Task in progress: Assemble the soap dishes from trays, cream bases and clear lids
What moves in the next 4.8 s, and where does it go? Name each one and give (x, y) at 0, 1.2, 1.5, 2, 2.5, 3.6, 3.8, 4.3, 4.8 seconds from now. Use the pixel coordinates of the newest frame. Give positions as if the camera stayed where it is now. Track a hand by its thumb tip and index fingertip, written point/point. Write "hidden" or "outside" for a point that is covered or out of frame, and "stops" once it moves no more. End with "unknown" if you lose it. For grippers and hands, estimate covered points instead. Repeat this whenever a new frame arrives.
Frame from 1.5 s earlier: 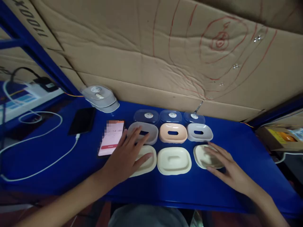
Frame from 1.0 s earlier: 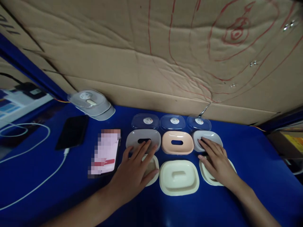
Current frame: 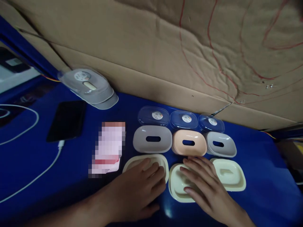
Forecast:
gray slotted tray: (152, 139) (155, 144) (150, 158) (150, 186) (152, 182) (165, 173) (192, 178) (193, 168) (185, 162)
cream base: (146, 165) (146, 165) (146, 165) (146, 165) (151, 176) (161, 167) (186, 171) (189, 163) (182, 155)
clear lid with sticker: (154, 116) (154, 116) (154, 116) (154, 116) (154, 116) (154, 116) (154, 116) (156, 117) (184, 154)
left hand: (162, 209)/(164, 183) (152, 157)/(153, 141) (142, 176)/(151, 154) (143, 203)/(150, 180) (137, 197)/(153, 178) (157, 188)/(166, 168) (189, 204)/(194, 173) (155, 131)/(156, 105) (184, 180)/(177, 141)
right hand: (187, 187)/(179, 170) (185, 188)/(175, 175) (185, 188)/(175, 173) (188, 189)/(177, 176) (189, 190)/(178, 177) (187, 193)/(181, 170) (214, 221)/(194, 166) (216, 175)/(201, 160) (213, 161)/(192, 155)

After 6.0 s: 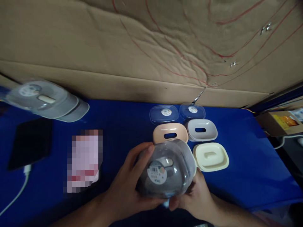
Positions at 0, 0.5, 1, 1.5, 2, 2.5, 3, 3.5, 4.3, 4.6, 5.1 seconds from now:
gray slotted tray: (168, 168) (169, 169) (168, 162) (165, 157) (164, 159) (165, 164) (163, 161) (160, 160) (159, 157) (160, 160) (165, 150)
cream base: hidden (163, 164) (167, 163) (163, 157) (163, 161) (162, 165) (159, 159) (157, 156) (158, 155) (159, 158) (165, 149)
clear lid with sticker: (163, 171) (164, 176) (167, 175) (164, 168) (164, 174) (165, 177) (162, 171) (159, 166) (160, 165) (160, 169) (165, 157)
left hand: (163, 197)/(151, 148) (160, 189)/(151, 156) (153, 193)/(151, 146) (159, 181)/(143, 145) (155, 193)/(151, 164) (151, 195)/(154, 160) (149, 182)/(148, 149) (145, 166)/(146, 142) (148, 176)/(143, 146) (151, 174)/(147, 148) (147, 170)/(143, 132)
right hand: (161, 210)/(163, 190) (179, 226)/(160, 168) (187, 214)/(166, 158) (178, 178)/(184, 138) (186, 178)/(192, 139) (200, 183)/(174, 146) (190, 160)/(181, 157) (186, 158)/(179, 158) (184, 152)/(173, 152) (173, 187)/(168, 149) (183, 178)/(174, 144)

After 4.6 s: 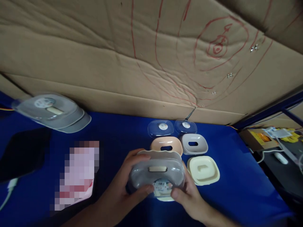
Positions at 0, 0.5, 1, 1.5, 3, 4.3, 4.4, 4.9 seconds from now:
gray slotted tray: (157, 171) (162, 161) (124, 131) stops
peach slotted tray: (166, 145) (166, 145) (166, 145) (166, 145) (160, 166) (147, 161) stops
cream base: (157, 169) (162, 160) hidden hidden (124, 130) stops
cream base: (165, 199) (165, 199) (165, 199) (165, 199) (158, 165) (143, 162) (145, 163) (145, 161)
clear lid with sticker: (158, 179) (163, 168) (125, 127) stops
clear lid with sticker: (161, 128) (161, 128) (161, 128) (161, 128) (161, 128) (160, 136) (151, 153) (149, 158)
left hand: (149, 184)/(147, 159) (148, 178)/(144, 144) (121, 130)/(108, 121) (116, 130)/(100, 115) (149, 184)/(154, 155) (138, 151)/(141, 144) stops
right hand: (171, 193)/(165, 160) (179, 186)/(170, 156) (178, 190)/(167, 176) (178, 183)/(168, 171) (171, 181)/(162, 175) (171, 138)/(165, 127) (170, 154)/(161, 142) (165, 170)/(154, 160)

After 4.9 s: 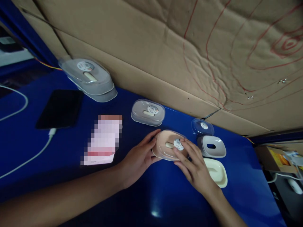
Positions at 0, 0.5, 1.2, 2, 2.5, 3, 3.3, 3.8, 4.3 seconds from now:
peach slotted tray: (170, 146) (178, 138) (183, 121) stops
light gray slotted tray: (213, 146) (213, 146) (213, 146) (213, 146) (202, 152) (181, 163) (177, 164) (176, 160) (176, 162)
cream base: (170, 146) (177, 137) (179, 121) stops
cream base: (214, 173) (214, 173) (206, 176) (170, 159) (171, 161) (161, 159) (158, 159) (174, 159) (173, 162)
clear lid with sticker: (172, 144) (179, 135) (181, 118) stops
clear lid with sticker: (203, 127) (203, 127) (203, 127) (203, 127) (203, 127) (203, 127) (203, 127) (203, 127) (194, 140)
left hand: (158, 137)/(160, 131) (165, 147)/(162, 131) (170, 161)/(170, 162) (170, 152)/(172, 151) (169, 149)/(174, 150) (180, 175)/(180, 150) (177, 175)/(179, 152) (171, 163)/(173, 147) (171, 160)/(173, 150)
right hand: (178, 161)/(174, 148) (184, 150)/(180, 137) (208, 164)/(206, 170) (187, 178)/(189, 151) (193, 164)/(195, 149) (170, 201)/(167, 172) (176, 199)/(171, 165) (196, 146)/(204, 131) (192, 149)/(197, 134)

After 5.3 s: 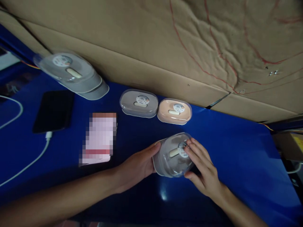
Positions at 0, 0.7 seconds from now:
left hand: (163, 140)/(177, 143) (160, 138)/(173, 148)

